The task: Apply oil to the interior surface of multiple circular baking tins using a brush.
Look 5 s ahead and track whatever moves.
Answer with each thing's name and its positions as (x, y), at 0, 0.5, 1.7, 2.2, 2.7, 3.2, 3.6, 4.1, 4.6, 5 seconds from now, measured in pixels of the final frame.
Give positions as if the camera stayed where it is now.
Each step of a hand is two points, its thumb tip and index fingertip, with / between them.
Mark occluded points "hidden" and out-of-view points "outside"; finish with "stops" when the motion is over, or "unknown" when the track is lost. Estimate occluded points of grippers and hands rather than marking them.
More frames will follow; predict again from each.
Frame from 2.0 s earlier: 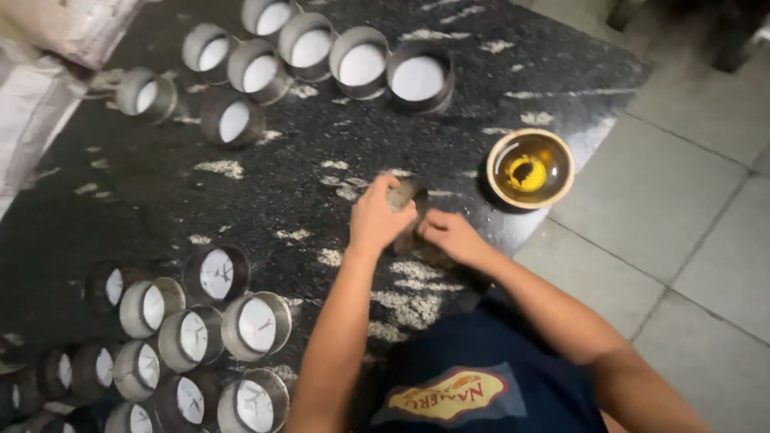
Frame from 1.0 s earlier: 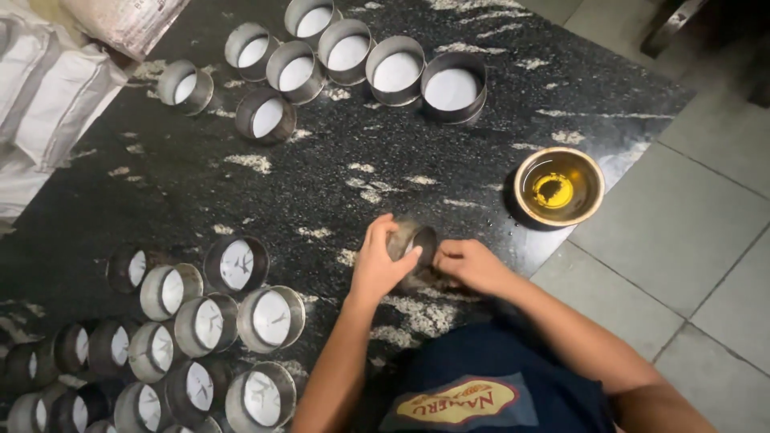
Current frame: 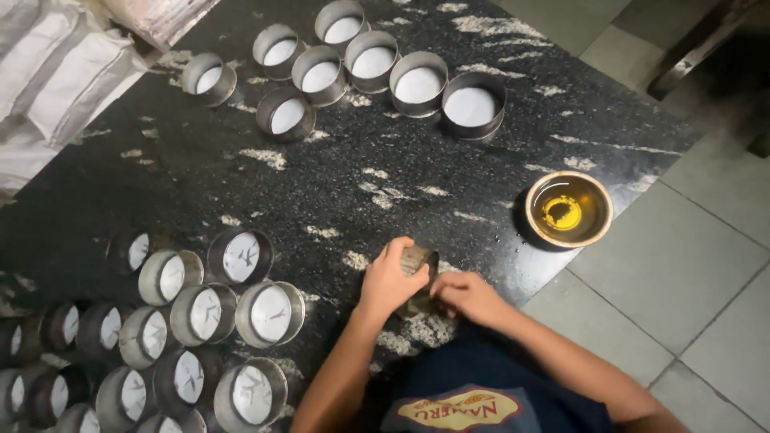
wooden-handled oil brush: (433, 292) (439, 283) (445, 275) (494, 300) (513, 274) (548, 225) (514, 233) (577, 230) (565, 225) (573, 224)
dark round baking tin: (417, 268) (418, 273) (420, 270) (385, 290) (326, 311) stops
dark round baking tin: (473, 105) (473, 105) (473, 105) (473, 105) (473, 105) (473, 105) (473, 105) (473, 105) (422, 230) (421, 239)
left hand: (425, 270)/(407, 242) (430, 270)/(407, 245) (426, 290)/(402, 263) (352, 286)/(347, 272) (297, 312)/(282, 294) (293, 289)/(275, 269) (403, 239)/(397, 214) (482, 146)/(468, 135) (393, 250)/(381, 243) (393, 255)/(383, 262)
right hand: (441, 293)/(436, 298) (445, 285)/(451, 282) (449, 275)/(452, 271) (513, 347)/(519, 327) unknown

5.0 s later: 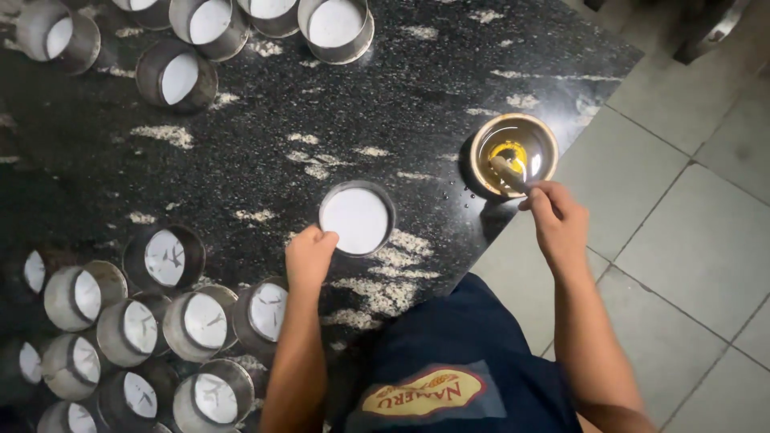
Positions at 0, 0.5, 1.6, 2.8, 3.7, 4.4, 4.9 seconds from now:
wooden-handled oil brush: (514, 179) (508, 183) (408, 230) (406, 241) (397, 250) (393, 248) (438, 209)
dark round baking tin: (356, 218) (384, 210) (380, 232) (370, 229) (365, 226) (307, 239) (200, 254)
left hand: (331, 234)/(322, 243) (377, 197)/(365, 171) (393, 228)/(367, 196) (390, 236)/(361, 202) (380, 223)/(357, 191) (277, 237)/(270, 228) (180, 266)/(145, 272)
right hand: (536, 191)/(530, 187) (527, 197)/(522, 192) (417, 232)/(414, 232) (418, 246)/(417, 243) (407, 243)/(403, 251) (413, 227)/(405, 235) (475, 195)/(466, 200)

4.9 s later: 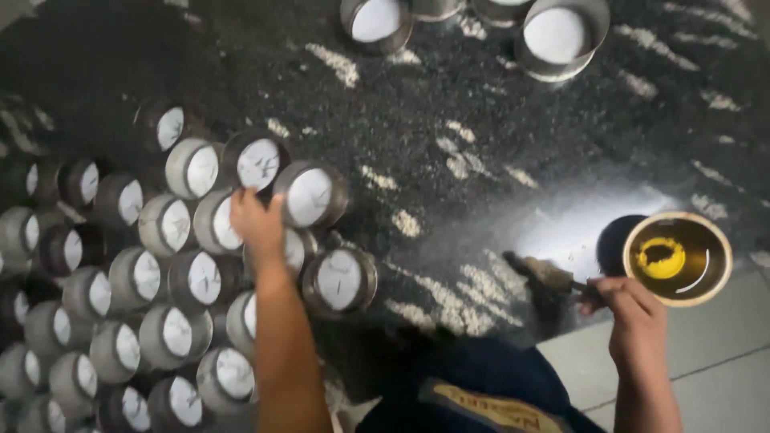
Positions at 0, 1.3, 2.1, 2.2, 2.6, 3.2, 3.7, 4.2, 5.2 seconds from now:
wooden-handled oil brush: (559, 278) (637, 319) (651, 293) (666, 307) (692, 326) (689, 317) (709, 319) (577, 273) (537, 280)
dark round baking tin: (309, 196) (289, 206) stops
silver round baking tin: (561, 36) (561, 36) (586, 113) (596, 111) (586, 127) (517, 247) (552, 281) (564, 268) (547, 273)
silver round baking tin: (503, 10) (503, 10) (481, 132) (481, 141) (491, 166) stops
silver round baking tin: (436, 7) (436, 7) (399, 105) (398, 112) (413, 140) stops
dark round baking tin: (375, 20) (375, 20) (340, 93) (338, 96) (334, 125) stops
silver round baking tin: hidden outside (521, 55) (523, 67) (534, 90) stops
silver round baking tin: hidden outside (458, 17) (463, 22) (465, 52) stops
silver round baking tin: hidden outside (388, 34) (392, 40) (388, 71) stops
left hand: (283, 195)/(253, 185) outside (475, 69)/(451, 54) (474, 73)/(448, 50) (569, 148)/(551, 179) (472, 236)/(460, 251) (530, 253)/(516, 218) (577, 254)/(571, 214) (534, 289)/(534, 247)
right hand: (611, 288)/(595, 286) outside/(769, 336) (716, 329)/(690, 325) (728, 349)/(702, 341) (719, 363)/(707, 356) (707, 344)/(697, 337) (726, 354)/(716, 345) (589, 289)/(587, 278) (549, 282)/(559, 287)

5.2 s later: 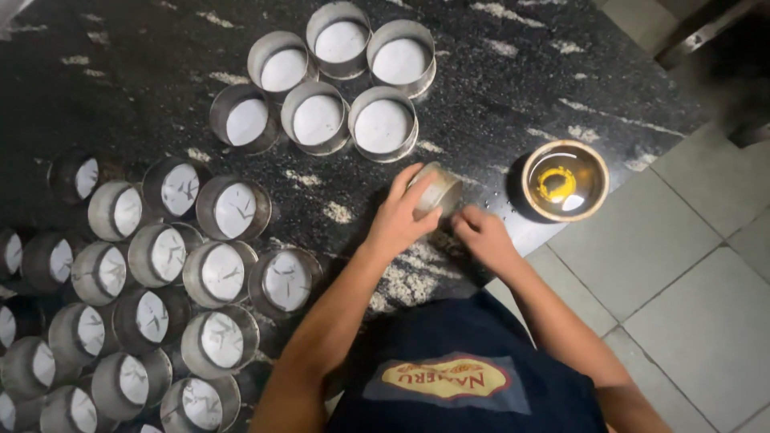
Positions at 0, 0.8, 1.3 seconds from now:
wooden-handled oil brush: (452, 219) (443, 222) (440, 241)
silver round baking tin: (436, 194) (423, 210) (420, 213)
left hand: (438, 215)/(428, 181) (433, 220)/(416, 187) (422, 234)/(406, 200)
right hand: (461, 217)/(470, 220) (450, 236)/(448, 239) (449, 235)/(448, 240)

